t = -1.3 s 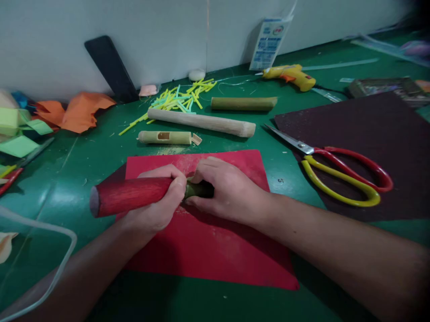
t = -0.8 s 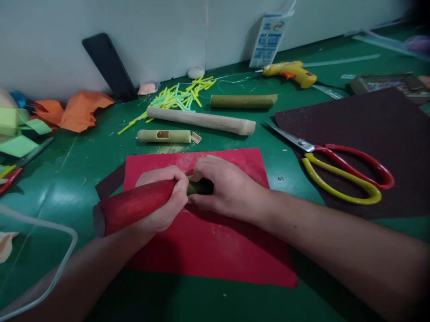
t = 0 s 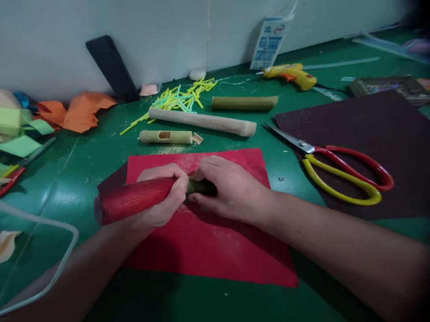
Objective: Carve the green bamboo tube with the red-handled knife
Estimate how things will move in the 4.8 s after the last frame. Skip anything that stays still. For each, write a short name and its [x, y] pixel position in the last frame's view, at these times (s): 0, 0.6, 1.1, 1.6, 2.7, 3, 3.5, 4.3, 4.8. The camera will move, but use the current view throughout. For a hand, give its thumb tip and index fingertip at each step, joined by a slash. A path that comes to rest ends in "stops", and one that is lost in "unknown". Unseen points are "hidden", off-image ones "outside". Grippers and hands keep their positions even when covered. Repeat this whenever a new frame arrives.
red-handled carving knife: [140, 199] [141, 200] [140, 199] [154, 189] [136, 189] [138, 192] [128, 188] [138, 192] [137, 193]
left hand: [182, 179]/[184, 193] [186, 178]/[186, 191] [183, 177]/[184, 192] [188, 175]/[187, 189] [180, 171]/[179, 187] [182, 170]/[180, 188] [176, 171]/[173, 190] [183, 171]/[180, 190] [182, 171]/[179, 190]

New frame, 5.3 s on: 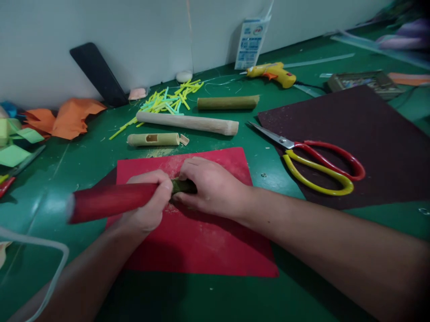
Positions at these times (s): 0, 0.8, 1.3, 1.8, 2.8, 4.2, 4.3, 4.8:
red-handled carving knife: [121, 199] [123, 191] [109, 206] [120, 200] [121, 202] [121, 196] [120, 197] [118, 194]
left hand: [170, 180]/[165, 197] [173, 179]/[167, 197] [158, 173]/[160, 188] [166, 174]/[167, 191] [167, 176]/[166, 193] [167, 175]/[163, 193] [166, 175]/[162, 193] [164, 174]/[159, 193]

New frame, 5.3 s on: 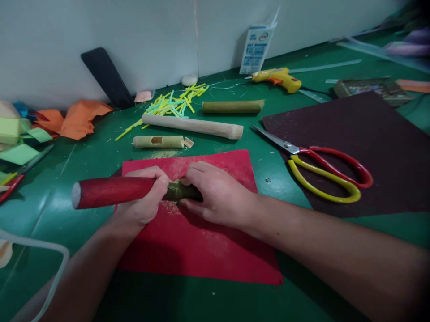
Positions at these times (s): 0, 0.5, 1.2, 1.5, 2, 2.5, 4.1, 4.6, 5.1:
red-handled carving knife: [120, 191] [118, 187] [122, 186] [114, 188] [124, 189] [125, 179] [112, 185] stops

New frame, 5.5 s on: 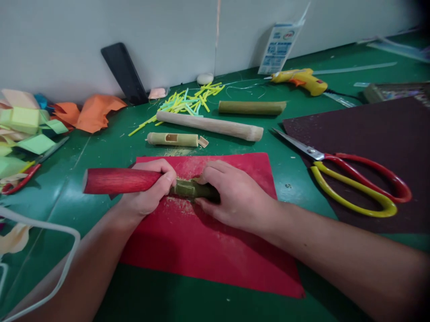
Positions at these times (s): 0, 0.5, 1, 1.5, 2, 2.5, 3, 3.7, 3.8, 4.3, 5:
red-handled carving knife: [129, 181] [128, 181] [130, 185] [149, 185] [148, 183] [149, 187] [154, 188] [145, 191] [148, 190] [151, 195] [147, 197]
left hand: [172, 174]/[171, 186] [171, 174]/[170, 187] [174, 176]/[171, 188] [188, 175]/[189, 188] [186, 173]/[187, 187] [188, 173]/[188, 186] [193, 175]/[190, 189] [186, 175]/[184, 192] [188, 174]/[185, 190] [192, 178]/[188, 192] [189, 176]/[190, 188]

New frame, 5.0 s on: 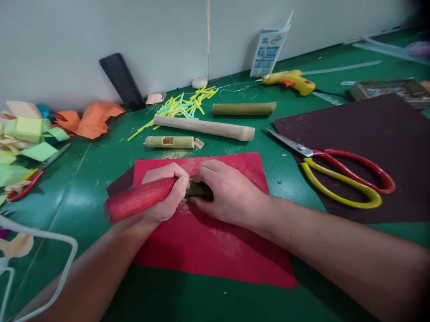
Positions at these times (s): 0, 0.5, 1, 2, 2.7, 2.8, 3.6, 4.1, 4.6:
red-handled carving knife: [145, 198] [143, 193] [143, 188] [154, 202] [141, 203] [140, 203] [146, 201] [135, 169] [145, 174]
left hand: [185, 176]/[186, 188] [185, 175]/[185, 188] [184, 170]/[184, 182] [191, 177]/[187, 191] [185, 184]/[180, 200] [185, 184]/[180, 200] [189, 180]/[186, 193] [147, 147]/[139, 169] [157, 149]/[151, 177]
right hand: [194, 195]/[196, 189] [192, 193]/[197, 190] [192, 195]/[201, 188] [193, 193]/[198, 188] [190, 195]/[198, 191] [189, 195]/[197, 190] [192, 192]/[199, 189] [190, 193]/[199, 188] [175, 202]/[198, 190]

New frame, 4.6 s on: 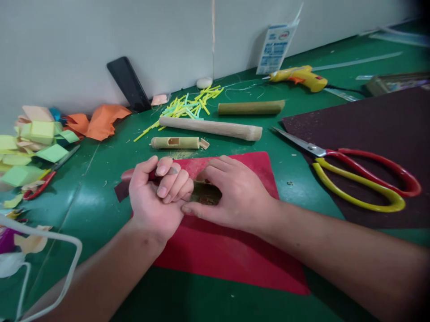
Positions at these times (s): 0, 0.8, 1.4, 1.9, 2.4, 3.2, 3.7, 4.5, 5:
red-handled carving knife: [152, 175] [159, 179] [159, 179] [159, 180] [159, 180] [144, 197] [147, 191] [150, 199] [158, 207]
dark green bamboo tube: [204, 191] [209, 197] [210, 198] [211, 198] [211, 199] [204, 194] [205, 194] [204, 190] [207, 189]
left hand: [164, 151]/[159, 178] [175, 159]/[164, 190] [173, 164]/[164, 193] [172, 164]/[163, 193] [174, 162]/[167, 195] [188, 173]/[192, 190] [192, 177]/[188, 179] [186, 178]/[194, 184] [193, 187]/[196, 194]
right hand: [181, 203]/[204, 191] [184, 209]/[206, 206] [194, 200]/[203, 204] [196, 200]/[202, 204] [195, 200]/[203, 205] [194, 204]/[206, 193] [196, 202]/[205, 194] [197, 197]/[203, 188] [197, 193]/[205, 189]

